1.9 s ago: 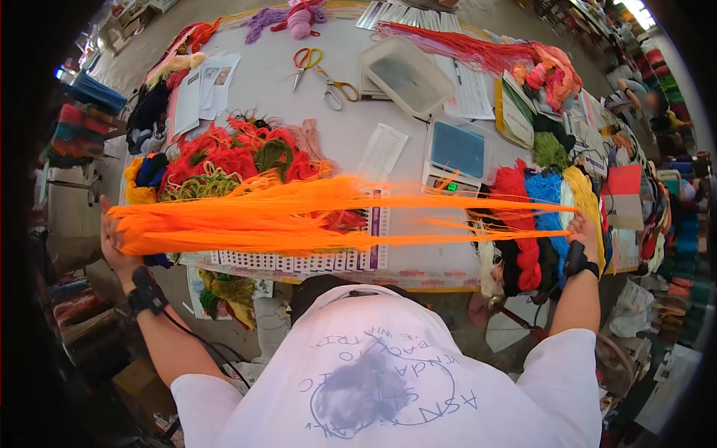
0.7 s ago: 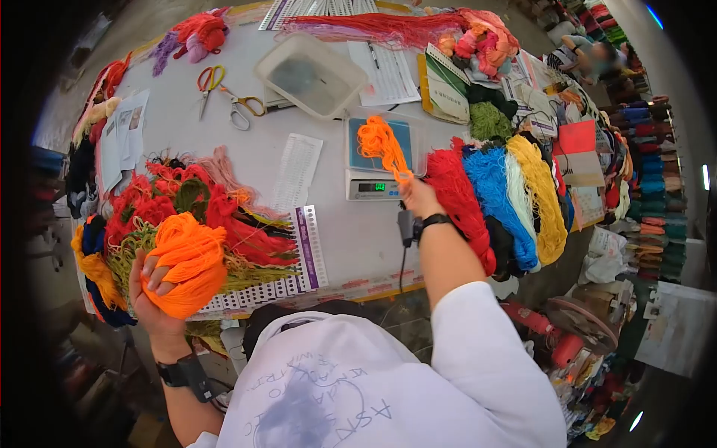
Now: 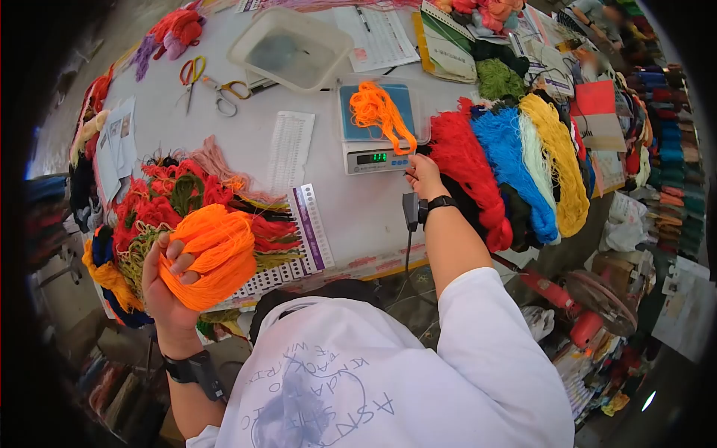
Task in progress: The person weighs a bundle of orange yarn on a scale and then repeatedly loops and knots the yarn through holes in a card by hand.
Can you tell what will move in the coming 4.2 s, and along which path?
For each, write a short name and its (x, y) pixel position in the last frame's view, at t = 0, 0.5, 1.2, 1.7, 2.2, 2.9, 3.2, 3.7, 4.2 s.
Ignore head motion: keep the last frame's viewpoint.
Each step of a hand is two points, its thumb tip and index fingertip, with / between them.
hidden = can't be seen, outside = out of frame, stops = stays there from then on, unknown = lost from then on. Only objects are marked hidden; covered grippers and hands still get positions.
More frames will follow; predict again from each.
large orange yarn hank: (212, 256) (199, 264) (152, 331) (159, 356) (164, 365) (151, 369) (150, 378) (152, 349) (151, 336)
small orange yarn bundle: (379, 112) (377, 111) (197, 296) (206, 328) (231, 304) (206, 344) hidden hidden hidden
left hand: (154, 248)/(164, 237) (146, 261)/(157, 244) (169, 327)/(177, 285) (184, 370)/(179, 310) (168, 357)/(193, 349) (121, 357)/(116, 357) (118, 369)/(128, 382) (159, 370)/(155, 314) (171, 354)/(155, 301)
right hand: (410, 156)/(414, 153) (405, 148)/(406, 151) (208, 334)/(211, 325) (209, 361)/(210, 360) (202, 295)/(199, 307) (187, 341)/(197, 334) (180, 370)/(165, 357) (191, 347)/(190, 340) (177, 337)/(175, 332)

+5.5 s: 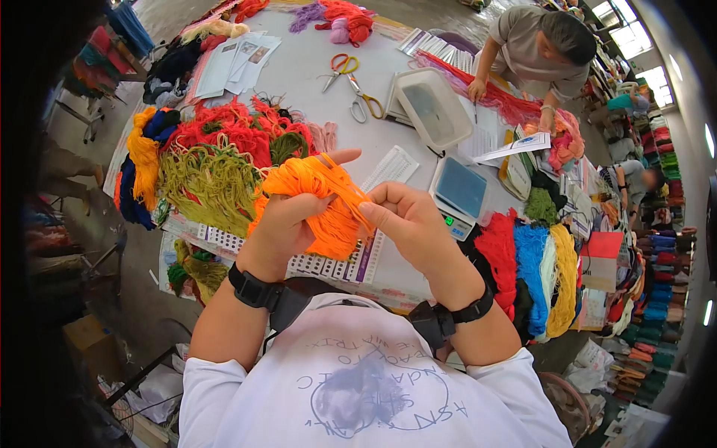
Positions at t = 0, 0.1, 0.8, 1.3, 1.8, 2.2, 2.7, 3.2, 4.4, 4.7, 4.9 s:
large orange yarn hank: (314, 196) (314, 191) (332, 217) (219, 199) (247, 151) (293, 173) (336, 180) (370, 190) (295, 210) (283, 208) (287, 204)
small orange yarn bundle: hidden hidden (386, 191) (482, 265) (570, 227) (491, 173) (460, 186) (460, 186) (341, 201) hidden hidden
left hand: (327, 205)/(356, 152) (340, 195)/(352, 142) (326, 228)/(364, 195) (99, 171)/(103, 155) (197, 112)/(205, 111) (259, 153)/(260, 176) (313, 155)/(327, 165) (344, 164)/(358, 177) (259, 164)/(320, 149) (289, 175)/(372, 179) (325, 195)/(369, 185)
right hand: (365, 208)/(363, 212) (367, 210)/(366, 211) (432, 171)/(426, 182) (579, 272)/(577, 274) (649, 209)/(642, 204) (545, 173)/(542, 174) (471, 238)/(466, 241) (472, 224)/(469, 227) (369, 219)/(367, 199) (344, 240)/(347, 222) (351, 232)/(357, 223)

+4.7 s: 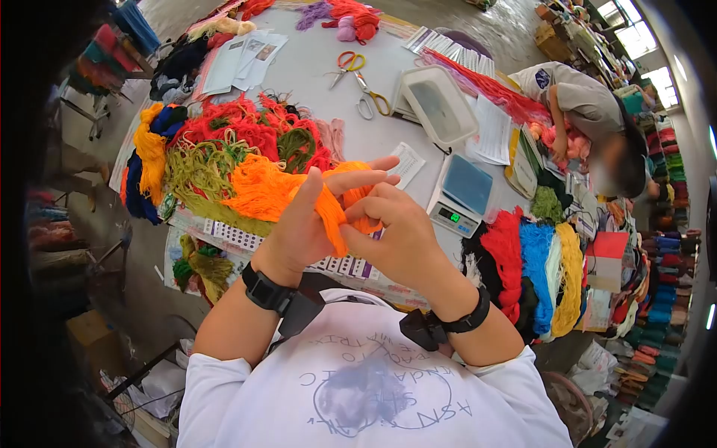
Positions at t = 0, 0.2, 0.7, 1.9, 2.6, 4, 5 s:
large orange yarn hank: (291, 196) (296, 193) (298, 185) (298, 172) (297, 170) (268, 193) (316, 176)
small orange yarn bundle: hidden hidden hidden hidden hidden (463, 208) (585, 186)
left hand: (298, 163)/(380, 168) (334, 181)/(377, 174) (327, 213)/(361, 180) (344, 181)/(356, 133) (346, 177)/(359, 138) (144, 167)/(154, 145) (259, 136)/(281, 118)
right hand: (352, 229)/(355, 212) (359, 222)/(365, 213) (369, 204)/(369, 202) (366, 182)/(362, 186) (376, 176)/(374, 179) (539, 199)/(537, 200) (670, 179)/(661, 174)

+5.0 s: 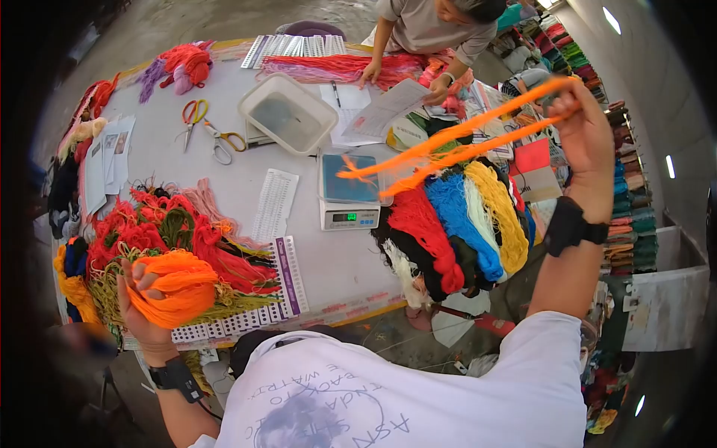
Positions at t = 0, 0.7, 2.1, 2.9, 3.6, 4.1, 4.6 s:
large orange yarn hank: (176, 287) (188, 277) (181, 284) (163, 328) (158, 320) (179, 329) (118, 319)
small orange yarn bundle: (459, 140) (342, 178) (282, 217) (251, 247) (250, 248) (315, 220) (412, 238)
left hand: (119, 281)/(122, 259) (130, 281)/(136, 261) (223, 267)/(236, 243) (218, 320)/(213, 271) (205, 315)/(205, 265) (146, 353)/(153, 321) unknown
right hand: (575, 87)/(560, 86) (379, 227)/(375, 230) (246, 280)/(245, 277) (242, 292)/(240, 299) (231, 297)/(226, 294) (387, 171)/(376, 178) (516, 196)/(514, 197)

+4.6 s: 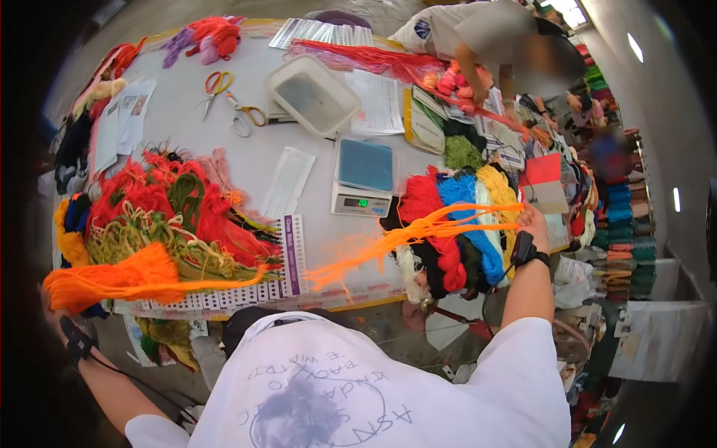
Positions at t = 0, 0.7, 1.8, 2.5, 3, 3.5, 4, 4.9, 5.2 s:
large orange yarn hank: (112, 280) (175, 252) (208, 241) (196, 242) (137, 281) (94, 306) (118, 284) (140, 294) (128, 257)
small orange yarn bundle: (420, 232) (483, 117) (376, 163) (379, 159) (162, 216) (131, 265) (170, 243) (242, 209) (386, 204)
right hand: (527, 200)/(525, 201) (572, 85)/(562, 85) (393, 209)/(398, 204) (397, 191)/(393, 198) (152, 230)/(154, 243) (133, 294)/(131, 274) (163, 284)/(166, 275) (274, 144)/(264, 158) (477, 188)/(475, 192)

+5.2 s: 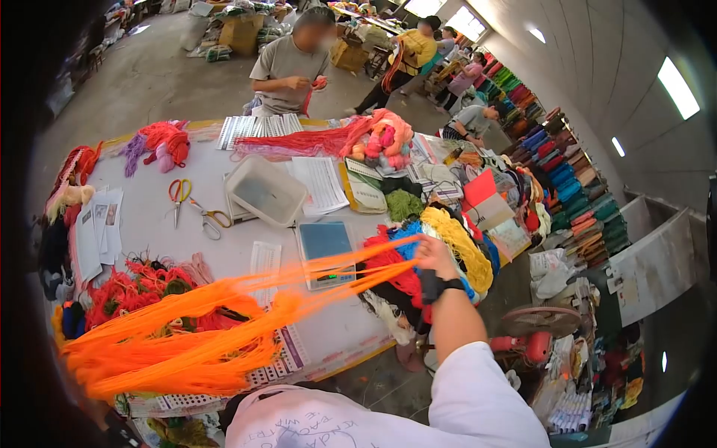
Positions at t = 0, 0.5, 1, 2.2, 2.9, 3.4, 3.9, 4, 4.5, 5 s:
large orange yarn hank: (168, 349) (132, 363) (164, 342) (184, 326) (190, 323) (167, 328) (127, 391) (122, 398) (117, 403) (122, 406)
small orange yarn bundle: (353, 269) (428, 288) (426, 195) (343, 246) (344, 246) (291, 263) (163, 375) (156, 381) (145, 389) (148, 390)
left hand: (152, 303)/(160, 317) (92, 340)/(97, 337) (111, 329)/(115, 337) (138, 313)/(144, 308) (148, 309)/(157, 305) (159, 313)/(175, 298) (123, 382)/(138, 353) (115, 388)/(130, 362) (107, 394)/(123, 372) (106, 395)/(118, 369)
right hand: (420, 232)/(420, 236) (491, 221)/(490, 225) (486, 123)/(473, 122) (359, 278)/(357, 281) (352, 263)/(354, 260) (259, 284)/(249, 281) (158, 399)/(162, 393) (152, 406)/(159, 402) (137, 408)/(144, 404) (145, 419)/(151, 414)

